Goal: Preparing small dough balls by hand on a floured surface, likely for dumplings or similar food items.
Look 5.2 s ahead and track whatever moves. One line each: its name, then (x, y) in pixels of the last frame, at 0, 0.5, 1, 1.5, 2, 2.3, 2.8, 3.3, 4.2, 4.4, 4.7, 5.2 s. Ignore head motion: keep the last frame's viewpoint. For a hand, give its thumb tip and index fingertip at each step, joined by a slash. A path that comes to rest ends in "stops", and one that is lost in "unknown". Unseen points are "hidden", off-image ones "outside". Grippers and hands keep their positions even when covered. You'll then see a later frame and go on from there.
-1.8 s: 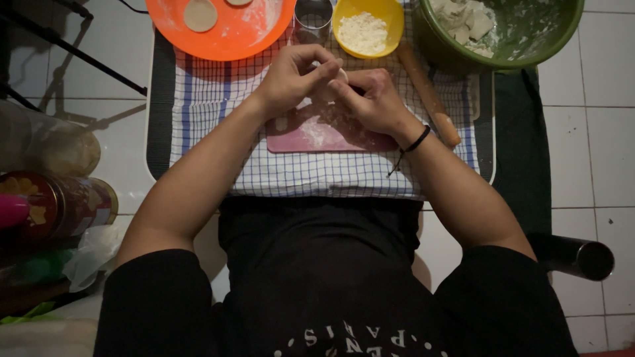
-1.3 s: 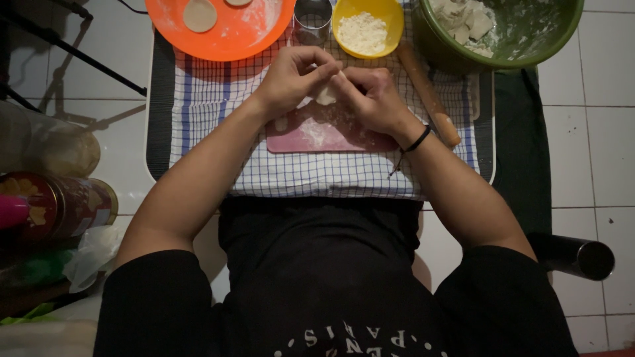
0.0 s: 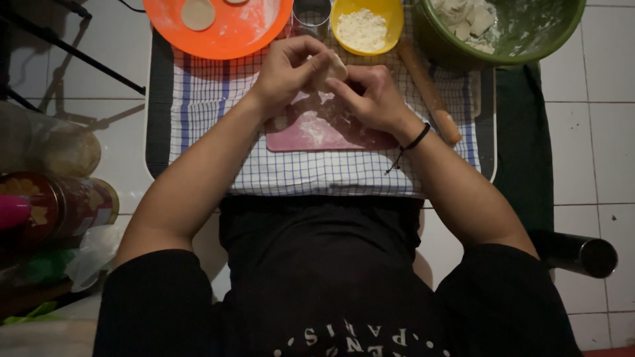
left hand: (329, 58)/(330, 61) (334, 72)/(333, 71) (334, 68)/(335, 68) (333, 70)/(335, 68) (332, 69)/(332, 68) (332, 65)/(335, 67) (331, 69)/(331, 71) (333, 68)/(333, 67) (339, 74)/(341, 68) (337, 77)/(336, 71) stops

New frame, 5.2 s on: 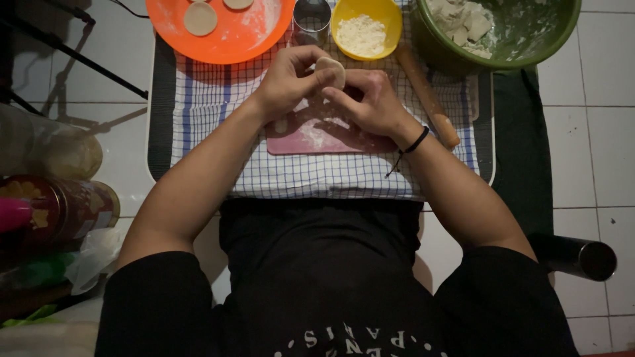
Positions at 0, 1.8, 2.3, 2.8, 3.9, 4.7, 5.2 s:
left hand: (335, 77)/(335, 74) (408, 159)/(433, 126) (334, 77)/(333, 67) (339, 81)/(336, 73) (332, 79)/(323, 78) (333, 76)/(328, 78) (328, 71)/(318, 70)
right hand: (328, 94)/(334, 100) (354, 98)/(374, 100) (336, 91)/(341, 98) (334, 90)/(349, 106) (345, 81)/(342, 87) (343, 85)/(341, 79) (339, 85)/(338, 84)

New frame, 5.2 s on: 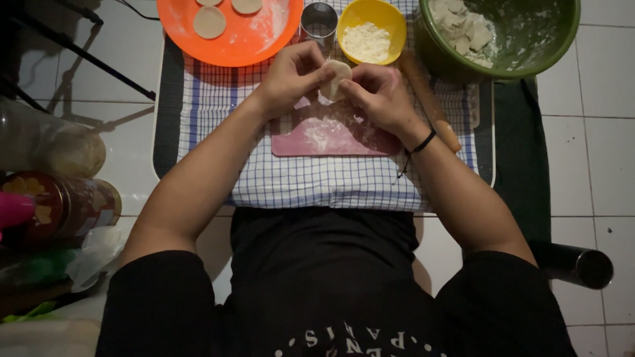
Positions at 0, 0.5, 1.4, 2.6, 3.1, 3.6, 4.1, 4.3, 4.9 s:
left hand: (333, 73)/(322, 72) (337, 77)/(322, 80) (335, 73)/(334, 76) (337, 72)/(340, 69) (339, 76)/(341, 72) (335, 74)/(338, 75) (340, 83)/(336, 84) (338, 83)/(338, 80) (343, 94)/(338, 93)
right hand: (343, 87)/(342, 86) (345, 84)/(343, 81) (338, 101)/(338, 65) (343, 82)/(340, 77) (341, 83)/(345, 89) (344, 81)/(350, 102) (338, 90)/(343, 105) (341, 89)/(340, 98) (343, 88)/(345, 102)

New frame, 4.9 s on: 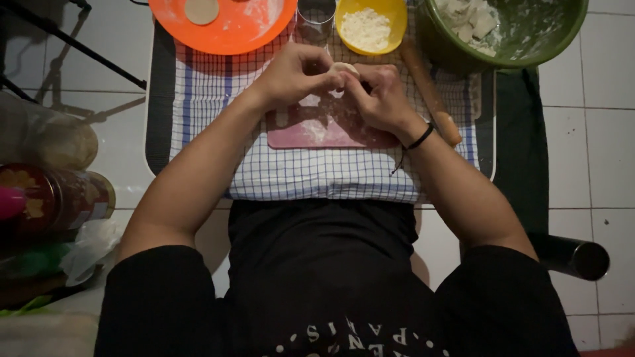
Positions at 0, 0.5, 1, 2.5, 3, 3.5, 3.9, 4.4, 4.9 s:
small round piece of dough: (343, 72) (341, 71) (342, 73) (342, 75) (340, 75) (337, 83) (335, 81) (333, 87) (331, 84)
left hand: (341, 85)/(337, 83) (341, 85)/(321, 88) (342, 85)/(324, 92) (338, 76)/(321, 94) (339, 74)/(334, 80) (340, 76)/(343, 76) (336, 75)/(336, 78) (338, 80)/(338, 82) (337, 75)/(334, 77)
right hand: (342, 78)/(344, 93) (342, 74)/(339, 90) (344, 77)/(343, 94) (348, 70)/(347, 94) (349, 69)/(351, 95) (344, 75)/(352, 100) (343, 80)/(353, 102) (339, 85)/(340, 99) (336, 86)/(337, 95)

